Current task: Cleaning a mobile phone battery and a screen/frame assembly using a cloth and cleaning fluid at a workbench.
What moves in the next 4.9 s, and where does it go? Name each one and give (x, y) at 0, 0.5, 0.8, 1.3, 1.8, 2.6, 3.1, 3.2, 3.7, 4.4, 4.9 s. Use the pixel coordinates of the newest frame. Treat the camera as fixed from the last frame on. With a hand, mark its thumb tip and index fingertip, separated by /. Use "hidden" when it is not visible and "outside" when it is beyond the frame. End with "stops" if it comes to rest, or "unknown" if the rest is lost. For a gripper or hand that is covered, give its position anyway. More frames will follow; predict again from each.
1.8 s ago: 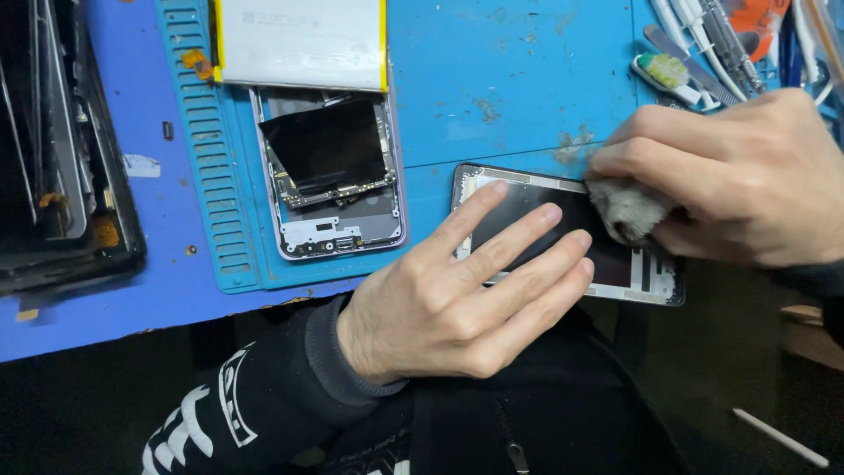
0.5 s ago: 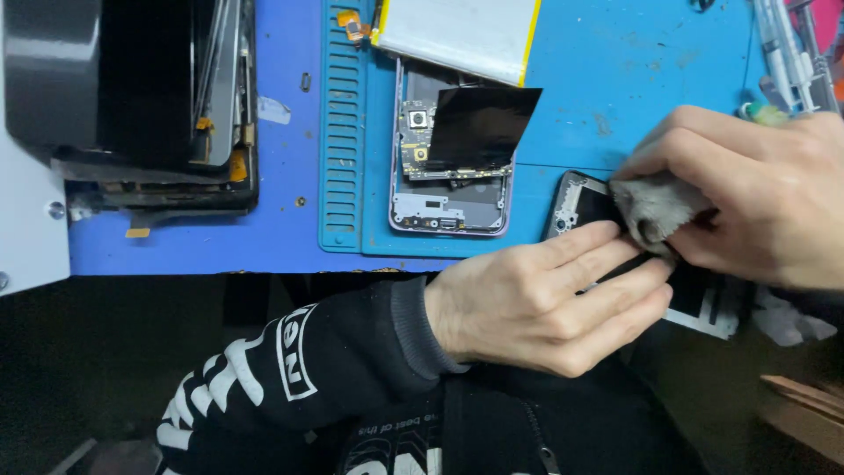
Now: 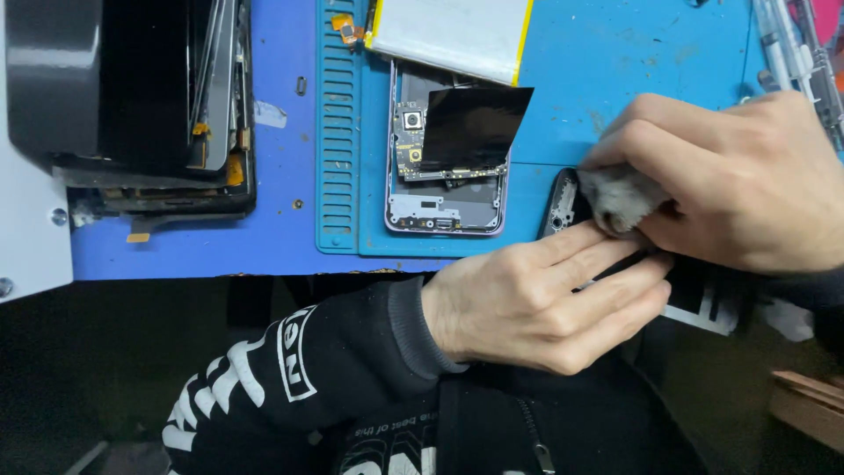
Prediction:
black and silver phone frame: (641, 252) (645, 246) (645, 249) (657, 254) (683, 259) (564, 308) (537, 265) (538, 265) (577, 280) (577, 285) (559, 292)
gray cleaning cloth: (621, 199) (757, 243) (641, 200) (646, 186) (603, 178) (639, 192) (686, 182) (669, 184) (647, 198) (632, 185) (651, 197)
left hand: (615, 312)/(660, 280) (613, 304)/(655, 278) (610, 304)/(650, 280) (614, 318)/(656, 286) (650, 321)/(692, 284) (533, 344)/(554, 334) (512, 300)/(553, 256) (516, 297)/(556, 256) (550, 319)/(582, 296) (550, 317)/(580, 297) (529, 322)/(571, 283)
right hand: (655, 211)/(613, 159) (761, 251)/(716, 197) (677, 209)/(627, 159) (675, 192)/(619, 137) (635, 175)/(562, 134) (648, 199)/(614, 156) (698, 181)/(656, 148) (686, 185)/(641, 149) (673, 200)/(628, 154) (670, 184)/(624, 146) (674, 202)/(629, 151)

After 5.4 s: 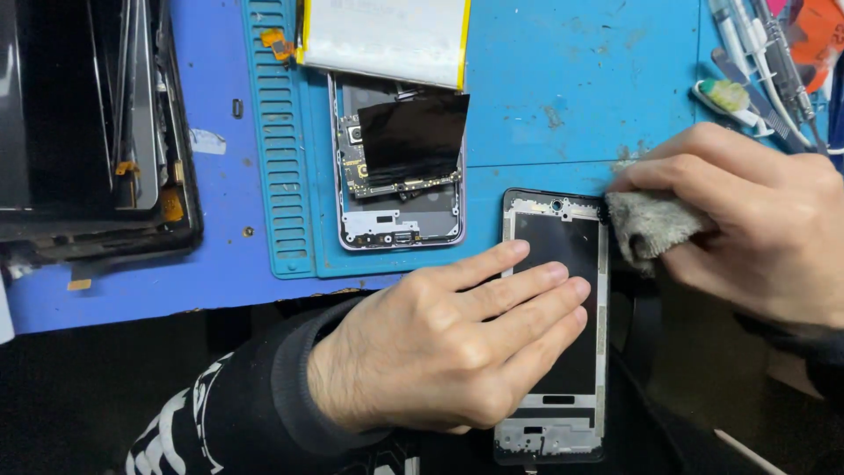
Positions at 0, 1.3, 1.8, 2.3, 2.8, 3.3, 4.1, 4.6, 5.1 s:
black and silver phone frame: (553, 323) (545, 327) (547, 326) (548, 332) (543, 333) (544, 334) (551, 334) (540, 338) (545, 340)
gray cleaning cloth: (653, 224) (614, 243) (613, 243) (645, 249) (600, 245) (586, 246) (607, 245) (597, 252) (593, 253)
left hand: (530, 353)/(574, 305) (536, 356)/(567, 311) (535, 356)/(566, 312) (535, 359)/(565, 312) (532, 361)/(563, 316) (530, 364)/(563, 317) (532, 363)/(563, 318) (527, 365)/(559, 324) (531, 364)/(563, 327)
right hand: (666, 228)/(624, 171) (659, 256)/(596, 198) (646, 253)/(591, 198) (643, 258)/(591, 205) (632, 249)/(581, 201) (628, 259)/(566, 202) (627, 247)/(565, 198) (627, 259)/(576, 209) (632, 257)/(570, 211)

